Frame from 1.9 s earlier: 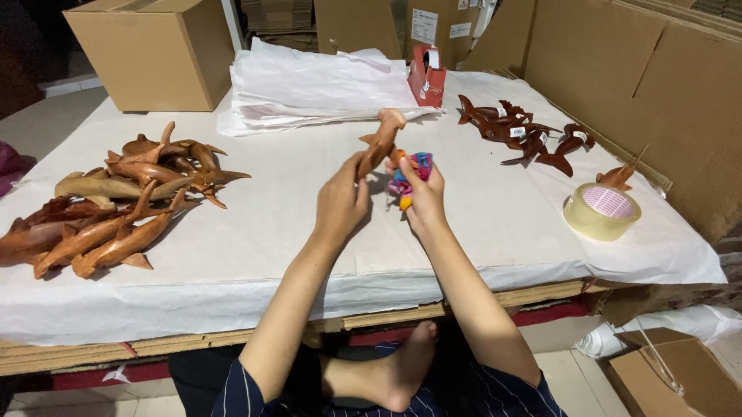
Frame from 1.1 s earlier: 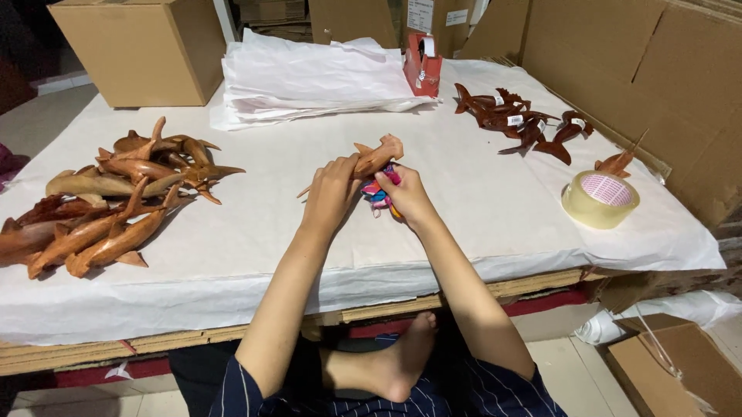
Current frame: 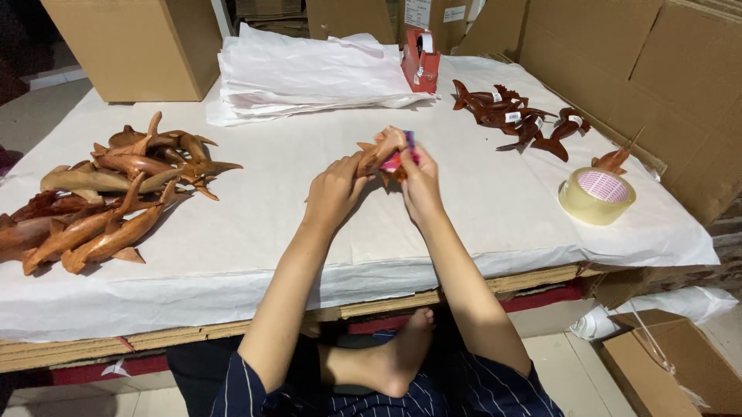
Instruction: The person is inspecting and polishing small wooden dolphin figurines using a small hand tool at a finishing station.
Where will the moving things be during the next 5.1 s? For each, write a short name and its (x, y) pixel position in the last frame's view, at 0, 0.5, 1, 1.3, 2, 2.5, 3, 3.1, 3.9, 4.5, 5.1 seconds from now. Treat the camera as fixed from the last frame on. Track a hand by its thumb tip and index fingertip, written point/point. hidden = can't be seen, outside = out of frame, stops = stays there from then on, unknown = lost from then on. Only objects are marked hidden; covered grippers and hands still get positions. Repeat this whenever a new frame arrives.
wooden hammerhead shark figurine: (372, 158) (332, 136) (338, 138) (357, 151) (336, 140) (355, 165) (357, 164) (359, 166) (359, 161) (366, 155) (364, 156)
multicolored polishing cloth: (400, 158) (383, 160) (372, 172) (376, 160) (384, 161) (388, 161) (391, 164) (394, 166) (389, 173) (409, 160) (388, 145)
left hand: (368, 180)/(362, 155) (339, 159)/(321, 143) (347, 159)/(329, 141) (353, 176)/(345, 150) (338, 163)/(324, 141) (347, 174)/(353, 155) (344, 174)/(351, 154) (346, 175)/(353, 155) (345, 177)/(350, 153) (357, 174)/(353, 150) (366, 175)/(350, 156)
right hand: (399, 143)/(394, 135) (379, 162)/(379, 153) (371, 176)/(369, 167) (381, 156)/(363, 158) (388, 154)/(382, 161) (379, 158)/(382, 153) (379, 155)/(385, 155) (385, 152)/(389, 156) (392, 150)/(388, 166) (423, 138)/(409, 145) (383, 155)/(379, 130)

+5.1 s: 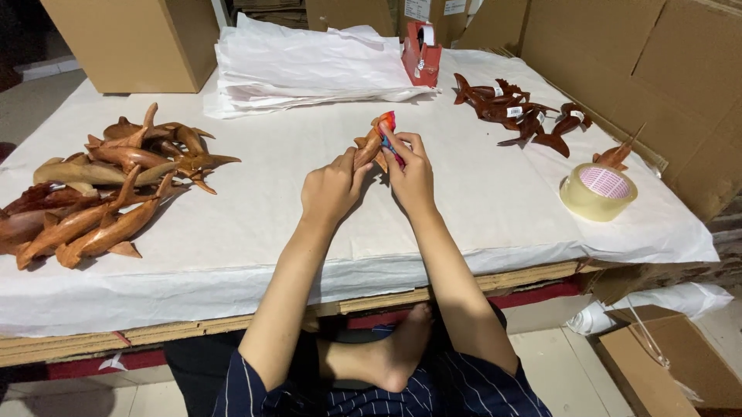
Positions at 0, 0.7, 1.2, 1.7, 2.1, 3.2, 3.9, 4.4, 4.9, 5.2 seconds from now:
wooden hammerhead shark figurine: (366, 151) (371, 163) (377, 166) (384, 170) (374, 159) (364, 163) (371, 166) (367, 156) (375, 160) (375, 163)
multicolored polishing cloth: (391, 139) (418, 146) (400, 153) (404, 158) (398, 163) (391, 174) (392, 178) (396, 175) (414, 176) (412, 179)
left hand: (368, 169)/(352, 150) (374, 175)/(358, 164) (378, 180)/(365, 166) (381, 183)/(373, 166) (362, 168)/(368, 156) (355, 161)/(358, 155) (359, 161)/(363, 158) (350, 152)/(357, 147) (360, 151)/(366, 149) (365, 150)/(366, 152)
right hand: (386, 149)/(382, 124) (422, 145)/(421, 133) (397, 144)/(397, 135) (408, 145)/(403, 152) (410, 133)/(401, 128) (386, 151)/(389, 148) (398, 156)/(398, 163) (403, 140)/(397, 137) (426, 134)/(413, 127) (417, 144)/(413, 126)

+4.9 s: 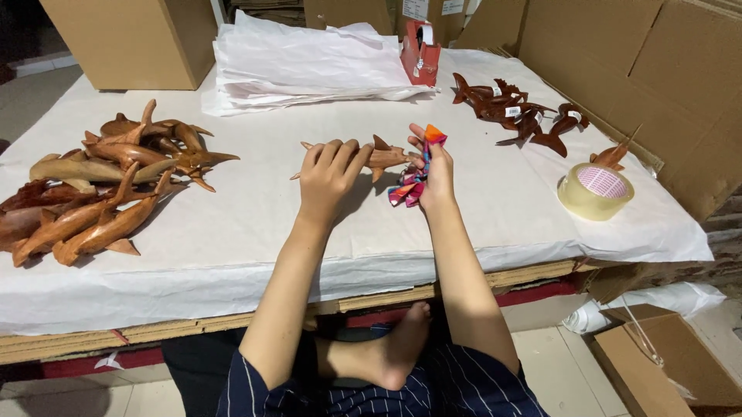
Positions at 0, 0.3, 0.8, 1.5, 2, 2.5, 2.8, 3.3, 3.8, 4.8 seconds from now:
wooden hammerhead shark figurine: (377, 159) (377, 161) (355, 170) (339, 160) (343, 162) (336, 163) (347, 170) (348, 169) (336, 165) (320, 126)
multicolored polishing cloth: (415, 175) (412, 177) (404, 180) (389, 184) (388, 191) (390, 191) (391, 194) (393, 197) (393, 194) (388, 171)
left hand: (362, 149)/(368, 147) (367, 148)/(368, 150) (344, 152)/(342, 159) (318, 151)/(322, 159) (323, 160)/(325, 163) (321, 162)/(324, 163) (337, 163)/(338, 164) (332, 154)/(333, 161) (321, 156)/(324, 164) (329, 144)/(308, 141)
right hand: (427, 133)/(414, 126) (418, 143)/(414, 125) (408, 143)/(410, 125) (363, 168)/(370, 160) (367, 176)/(382, 159) (376, 164)/(374, 164) (377, 159)/(375, 156) (368, 164)/(373, 159) (372, 166)/(373, 153) (354, 196)/(382, 144)

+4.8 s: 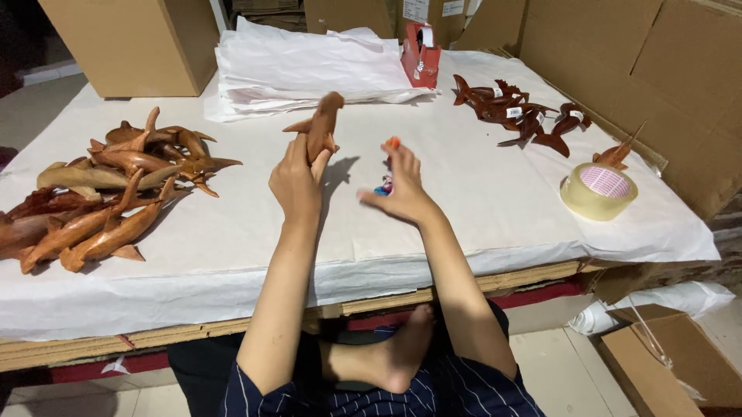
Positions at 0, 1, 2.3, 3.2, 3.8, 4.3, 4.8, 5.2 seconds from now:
wooden hammerhead shark figurine: (320, 130) (361, 167) (369, 160) (368, 161) (362, 155) (363, 166) stops
multicolored polishing cloth: (388, 174) (381, 154) (400, 155) (401, 155) (390, 161) (391, 161) (400, 158) (393, 165)
left hand: (329, 147)/(308, 145) (371, 188)/(351, 172) (378, 179)/(357, 163) (372, 177)/(356, 159) (362, 173)/(347, 156) (365, 180)/(355, 158) (363, 174)/(358, 152) (358, 178)/(356, 152)
right hand: (354, 199)/(382, 147) (382, 157)/(377, 126) (390, 153)/(393, 142) (403, 147)/(400, 152) (391, 158)/(386, 156) (397, 157)/(383, 134) (394, 153)/(391, 144) (384, 159)/(383, 148)

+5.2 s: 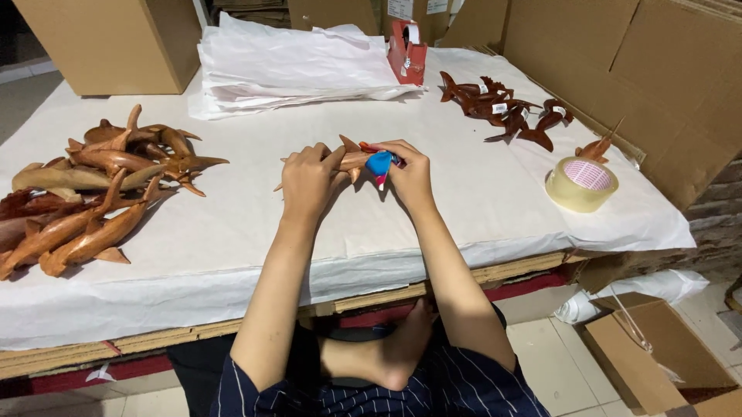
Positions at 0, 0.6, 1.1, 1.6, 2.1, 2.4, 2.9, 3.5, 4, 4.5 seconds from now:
wooden hammerhead shark figurine: (348, 161) (351, 160) (359, 156) (358, 153) (362, 162) (365, 165) (355, 159) (352, 161) (342, 154) (344, 156)
multicolored polishing cloth: (380, 163) (414, 142) (397, 154) (396, 158) (391, 158) (391, 160) (401, 159) (388, 163) (384, 172) (382, 175)
left hand: (346, 176)/(343, 151) (347, 174)/(343, 152) (339, 163)/(354, 143) (337, 146)/(349, 142) (350, 153)/(357, 148) (347, 152)/(360, 150) (337, 150)/(351, 143) (331, 147)/(346, 146) (319, 141)/(333, 141) (322, 143)/(336, 141)
right hand: (372, 157)/(371, 147) (413, 148)/(407, 139) (396, 147)/(391, 147) (393, 151)/(388, 155) (386, 159)/(380, 160) (383, 161)/(382, 164) (382, 152)/(388, 160) (373, 161)/(373, 149) (376, 170)/(372, 137) (375, 160)/(374, 141)

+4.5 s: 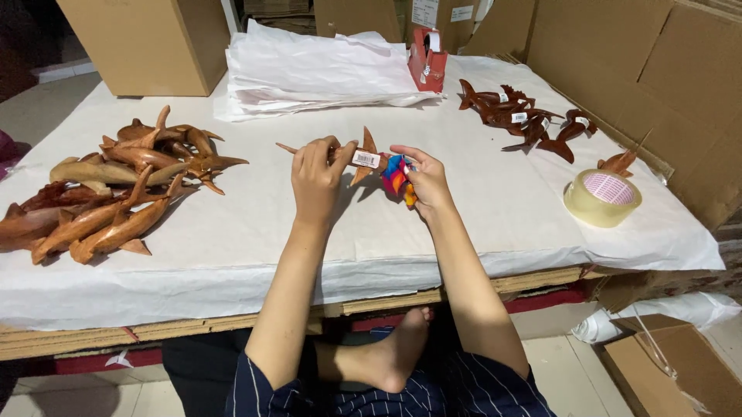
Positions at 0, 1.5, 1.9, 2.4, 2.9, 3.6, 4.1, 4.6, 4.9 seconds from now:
wooden hammerhead shark figurine: (361, 159) (353, 156) (354, 155) (352, 153) (346, 150) (357, 156) (351, 156) stops
left hand: (340, 145)/(353, 144) (330, 144)/(344, 141) (330, 144)/(346, 142) (329, 143)/(344, 141) (324, 144)/(337, 139) (338, 154)/(350, 145) (330, 152)/(344, 144) stops
right hand: (391, 164)/(391, 145) (390, 160)/(383, 150) (386, 161)/(384, 153) (388, 158)/(392, 154) (377, 161)/(379, 155) (409, 144)/(391, 146) (388, 152)/(384, 150) stops

